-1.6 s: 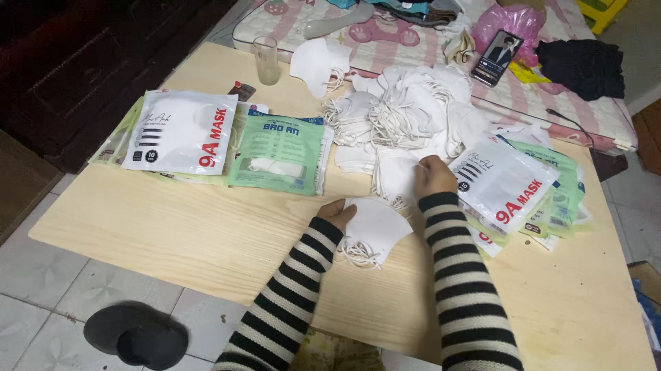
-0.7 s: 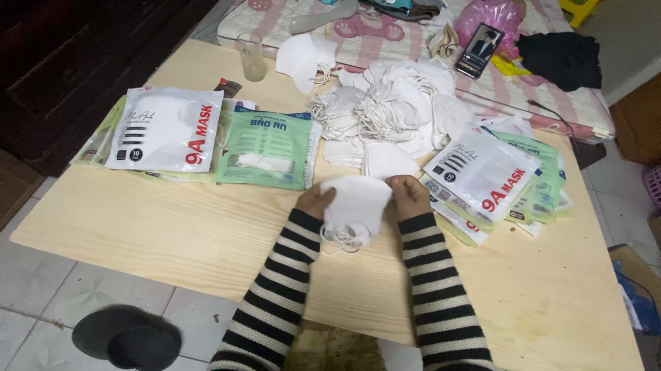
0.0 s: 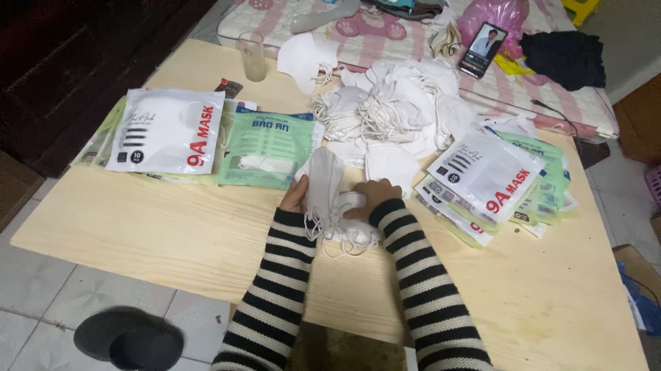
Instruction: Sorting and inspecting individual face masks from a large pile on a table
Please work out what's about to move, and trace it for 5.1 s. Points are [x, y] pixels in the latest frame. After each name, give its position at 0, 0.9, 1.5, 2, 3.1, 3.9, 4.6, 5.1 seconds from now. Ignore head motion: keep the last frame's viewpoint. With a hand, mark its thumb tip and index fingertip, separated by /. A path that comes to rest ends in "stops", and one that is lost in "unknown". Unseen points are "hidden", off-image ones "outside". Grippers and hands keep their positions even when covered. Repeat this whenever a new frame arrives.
stack of white face masks: [323, 188] [344, 195] [358, 208] [360, 206] [361, 209] [363, 213] stops
small pile of white face masks: [352, 221] [387, 178] [386, 176] [391, 161] stops
white face mask: hidden hidden [388, 173] [415, 173] [370, 204] hidden hidden hidden
white face mask: hidden hidden hidden hidden hidden [395, 172] [398, 175] [379, 206]
left hand: [307, 170]/[311, 158] [322, 179]/[324, 172] [336, 190]/[338, 183] [340, 188]/[343, 182] [340, 186]/[341, 182] [349, 189]/[352, 188] [349, 189]/[353, 186] [344, 191]/[347, 190]
right hand: [345, 215]/[355, 191] [394, 172]/[400, 150] [395, 181]/[405, 163] [441, 169]/[445, 163] [389, 190]/[392, 184] [404, 172]/[405, 169] [417, 173]/[424, 163] [404, 189]/[410, 183]

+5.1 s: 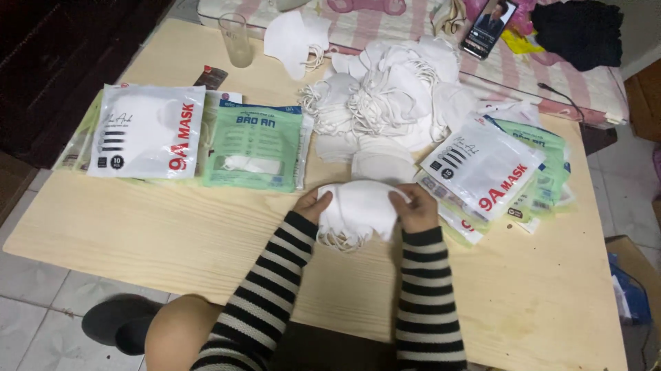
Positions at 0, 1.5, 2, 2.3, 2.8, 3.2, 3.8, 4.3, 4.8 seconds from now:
stack of white face masks: [354, 211] [338, 207] [336, 206] [338, 198] [357, 197] [353, 203] [353, 206] [342, 208] [345, 208]
white face mask: hidden [385, 177] [423, 178] [378, 190] [361, 194] hidden hidden hidden hidden
left hand: [331, 190]/[335, 188] [319, 188]/[321, 186] [317, 186]/[320, 184] [322, 174]/[328, 170] [326, 177]/[335, 173] [328, 180]/[333, 178] [338, 188]/[338, 180] [317, 191]/[309, 159] [324, 192]/[330, 184]
right hand: [391, 190]/[398, 184] [403, 179]/[417, 168] [446, 183]/[472, 170] [407, 182]/[415, 172] [388, 188]/[400, 171] [385, 182]/[395, 181] [382, 188]/[389, 188] [381, 187]/[411, 162] [393, 182]/[436, 163]

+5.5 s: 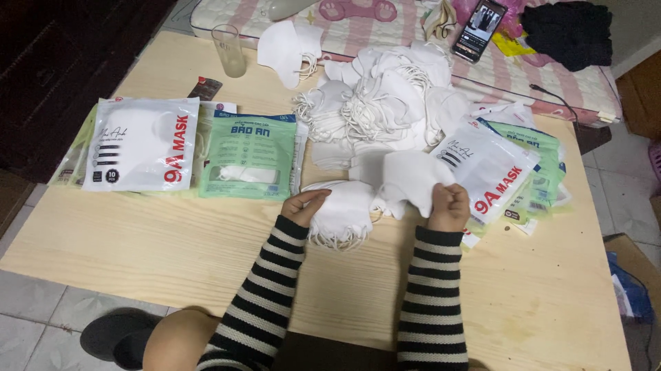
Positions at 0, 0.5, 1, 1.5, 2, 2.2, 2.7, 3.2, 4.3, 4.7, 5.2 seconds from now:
white face mask: [415, 178] [354, 207] hidden hidden hidden hidden hidden hidden hidden hidden hidden
white face mask: hidden hidden [380, 181] [392, 183] [392, 194] [363, 202] hidden hidden hidden hidden hidden
white face mask: hidden hidden hidden hidden hidden hidden hidden [379, 179] [351, 207] hidden hidden
white face mask: hidden hidden hidden hidden hidden hidden hidden hidden hidden [389, 177] [403, 177]
left hand: [322, 194]/[325, 188] [322, 194]/[326, 191] [327, 196]/[328, 203] [337, 204]/[337, 201] [329, 195]/[333, 188] [321, 191]/[331, 184] [317, 192]/[323, 182] [319, 195]/[325, 188] stops
right hand: [445, 184]/[450, 189] [388, 192]/[389, 190] [394, 195]/[428, 177] [406, 187]/[409, 190] [418, 190]/[419, 195] [387, 195]/[391, 200] [398, 190]/[400, 192] [385, 192]/[414, 177] [369, 198]/[380, 213] [385, 201]/[396, 186] [404, 191]/[408, 189]

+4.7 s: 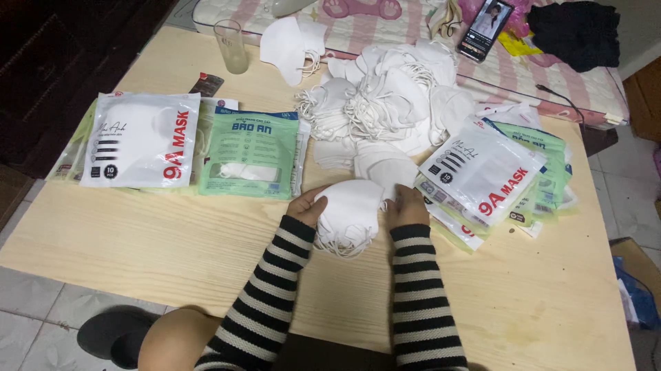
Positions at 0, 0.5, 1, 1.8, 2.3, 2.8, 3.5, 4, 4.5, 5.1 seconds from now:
stack of white face masks: [347, 213] [347, 215] [342, 215] [348, 213] [349, 218] [349, 219] [356, 213] [348, 212] [350, 214] [334, 198]
white face mask: [393, 176] [407, 177] [348, 207] hidden hidden hidden hidden hidden hidden hidden
white face mask: hidden hidden hidden hidden [385, 171] [388, 173] [358, 206] hidden hidden hidden
white face mask: hidden hidden hidden hidden hidden hidden hidden [391, 173] [355, 202] [334, 190]
left hand: [325, 196]/[328, 186] [324, 196]/[327, 187] [319, 188]/[327, 185] [317, 195]/[321, 181] [331, 204]/[335, 192] [331, 195]/[335, 198] [332, 194]/[336, 192] [320, 189]/[328, 179] [321, 184]/[330, 180] [299, 170]/[298, 187]
right hand: [388, 200]/[399, 186] [408, 191]/[412, 189] [352, 224]/[356, 219] [385, 198]/[386, 187] [384, 192]/[388, 182] [399, 184]/[396, 182] [384, 182]/[388, 174] [394, 186]/[397, 180] [364, 211]/[361, 204] [374, 191]/[378, 190]

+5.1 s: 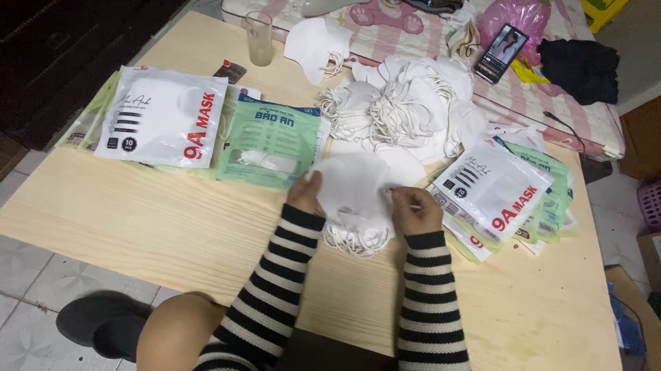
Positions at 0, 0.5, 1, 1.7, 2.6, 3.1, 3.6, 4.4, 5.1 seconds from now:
stack of white face masks: [353, 194] [327, 179] [326, 176] [339, 181] [357, 212] [362, 224] [356, 225] [360, 224] [361, 227]
white face mask: hidden hidden hidden hidden [385, 229] [366, 223] hidden hidden hidden
left hand: [324, 162]/[318, 179] [307, 161]/[311, 161] [304, 160]/[310, 161] [306, 177]/[309, 180] [349, 193]/[354, 191] [352, 195]/[361, 198] [354, 203]/[360, 200] [352, 188]/[362, 199] [345, 199]/[354, 201]
right hand: [394, 191]/[397, 190] [344, 221]/[353, 185] [347, 222]/[353, 193] [390, 179]/[404, 156] [392, 218]/[394, 209] [367, 211]/[373, 204] [362, 210]/[367, 193] [375, 204]/[378, 199] [376, 205]/[380, 201]

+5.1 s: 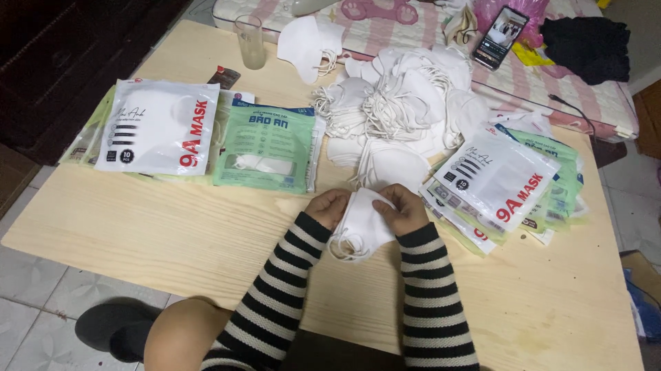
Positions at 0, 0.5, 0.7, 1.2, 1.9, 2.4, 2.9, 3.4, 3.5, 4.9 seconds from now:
white face mask: hidden hidden hidden hidden hidden hidden [392, 168] [416, 187] [410, 195] [369, 222]
right hand: [375, 201]/[379, 197] [374, 201]/[378, 198] [374, 201]/[379, 198] [372, 195]/[377, 188] [368, 203]/[373, 199] [369, 196]/[370, 195] [391, 177]/[404, 151] [433, 180]/[441, 174] [429, 186]/[437, 177] [376, 203]/[382, 195]

